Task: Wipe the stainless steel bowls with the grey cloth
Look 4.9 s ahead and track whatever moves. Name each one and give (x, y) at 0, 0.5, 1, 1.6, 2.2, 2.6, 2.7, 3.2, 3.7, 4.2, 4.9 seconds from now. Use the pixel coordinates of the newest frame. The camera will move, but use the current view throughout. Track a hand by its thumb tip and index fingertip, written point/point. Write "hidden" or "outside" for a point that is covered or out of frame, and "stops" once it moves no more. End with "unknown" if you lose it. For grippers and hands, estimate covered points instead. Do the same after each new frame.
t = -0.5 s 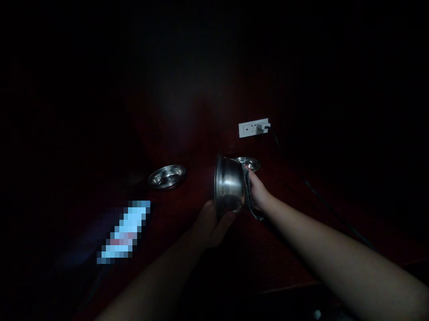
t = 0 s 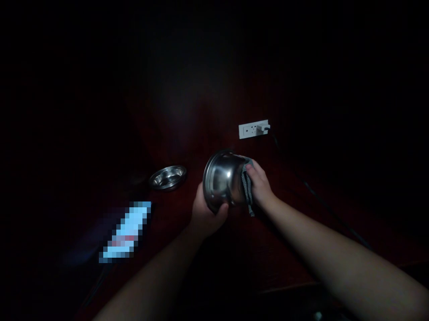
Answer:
deep stainless steel bowl: (224, 182) (221, 183) (221, 185) (220, 185) (221, 189) (221, 194) (221, 194) (223, 183) (216, 181) (208, 174) (206, 179)
grey cloth: (247, 188) (242, 182) (238, 184) (236, 184) (231, 187) (228, 195) (227, 196) (225, 191) (225, 181) (219, 178) (217, 182)
left hand: (228, 204)/(215, 181) (207, 188)/(206, 187) (195, 180)/(204, 190) (195, 180)/(207, 190) (202, 183)/(211, 194) (203, 186)/(213, 197) (202, 187)/(214, 195) (212, 190)/(217, 189) (211, 189)/(211, 189) (209, 187)/(205, 182) (203, 188)/(205, 178)
right hand: (246, 166)/(239, 159) (232, 181)/(235, 158) (229, 188)/(230, 159) (227, 187)/(229, 161) (222, 204)/(217, 174) (227, 199)/(214, 187) (225, 198)/(212, 189) (220, 194)/(217, 183) (219, 189)/(235, 172) (218, 192)/(223, 165) (222, 203)/(217, 166)

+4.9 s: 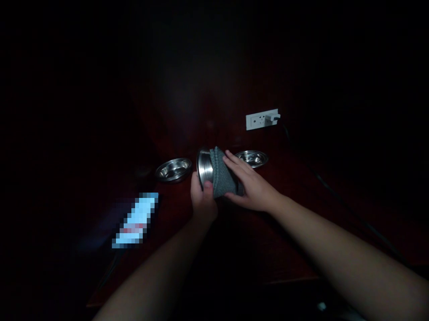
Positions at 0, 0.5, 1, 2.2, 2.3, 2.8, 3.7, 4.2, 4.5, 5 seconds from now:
deep stainless steel bowl: (212, 171) (218, 178) (222, 177) (225, 176) (225, 177) (226, 178) (233, 179) (234, 177) (234, 177) (229, 177)
grey cloth: (223, 174) (221, 176) (224, 177) (225, 172) (224, 174) (228, 177) (248, 182) (251, 181) (249, 177) (240, 167)
left hand: (209, 180)/(211, 170) (213, 179)/(218, 175) (221, 188)/(221, 178) (219, 182)/(224, 177) (219, 181)/(225, 179) (218, 182)/(226, 184) (223, 187)/(230, 191) (230, 188)/(233, 190) (240, 197)/(240, 186) (227, 180)/(228, 173)
right hand: (228, 195)/(223, 157) (227, 189)/(219, 161) (227, 198)/(219, 162) (225, 196)/(212, 174) (225, 196)/(212, 174) (225, 193)/(221, 162) (245, 157)/(235, 161) (250, 156)/(234, 162) (249, 162)/(242, 155) (237, 171)/(240, 154)

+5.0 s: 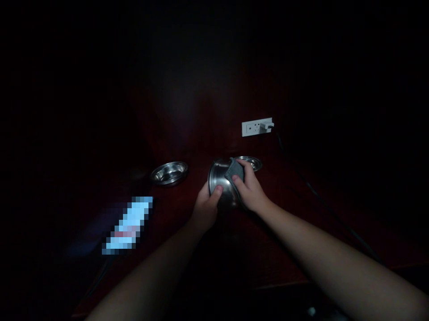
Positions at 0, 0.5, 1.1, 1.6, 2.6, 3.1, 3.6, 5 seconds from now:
grey cloth: (236, 173) (234, 179) (235, 179) (241, 186) (245, 186) (242, 181) (241, 182) (243, 189)
left hand: (223, 186)/(224, 179) (207, 179)/(216, 188) (205, 182)/(214, 198) (207, 183)/(216, 197) (216, 190)/(220, 207) (211, 187)/(222, 200) (210, 185)/(219, 198) (208, 185)/(216, 200)
right hand: (233, 178)/(235, 161) (227, 188)/(229, 162) (232, 181)/(231, 159) (239, 170)/(232, 163) (246, 162)/(242, 169) (246, 165)/(237, 166) stops

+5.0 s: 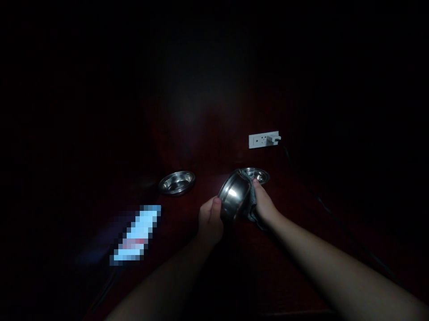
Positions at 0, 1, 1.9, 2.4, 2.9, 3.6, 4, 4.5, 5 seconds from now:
left hand: (217, 197)/(224, 212) (215, 196)/(223, 212) (215, 196)/(223, 212) (209, 192)/(217, 209) (207, 190)/(216, 207) (210, 192)/(218, 208) (213, 193)/(221, 210) (206, 190)/(215, 206) (210, 190)/(220, 206)

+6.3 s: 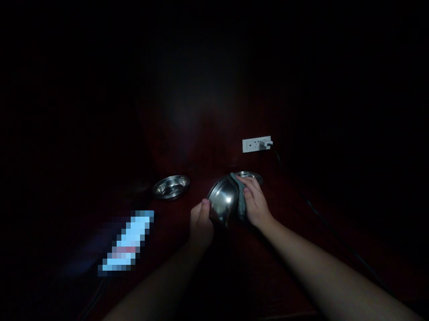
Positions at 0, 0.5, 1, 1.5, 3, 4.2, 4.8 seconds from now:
left hand: (205, 197)/(212, 215) (204, 197)/(212, 214) (204, 197)/(213, 214) (204, 197)/(214, 214) (218, 206)/(222, 200) (205, 195)/(210, 210) (203, 192)/(211, 202)
right hand: (244, 188)/(236, 177) (246, 185)/(237, 180) (247, 184)/(237, 178) (248, 184)/(239, 178) (240, 201)/(243, 182) stops

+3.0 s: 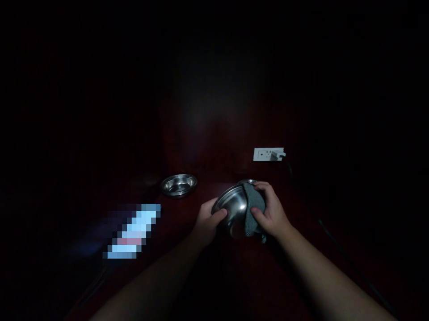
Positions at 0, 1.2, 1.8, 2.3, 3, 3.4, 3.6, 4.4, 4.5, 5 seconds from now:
grey cloth: (253, 209) (249, 210) (246, 209) stops
left hand: (227, 210)/(231, 204) (215, 197)/(218, 213) (213, 194)/(218, 205) (213, 194)/(219, 203) (214, 194)/(220, 201) (214, 194)/(219, 201) (213, 194)/(219, 201) (211, 194)/(218, 200) (213, 195)/(219, 198) (216, 198)/(219, 208)
right hand: (250, 208)/(254, 189) (249, 202)/(249, 186) (248, 205)/(246, 187) (243, 206)/(245, 187) (237, 218)/(246, 187) (242, 206)/(245, 187) (242, 207)/(246, 186) (245, 204)/(250, 185) (245, 205)/(250, 185) (240, 214)/(245, 187)

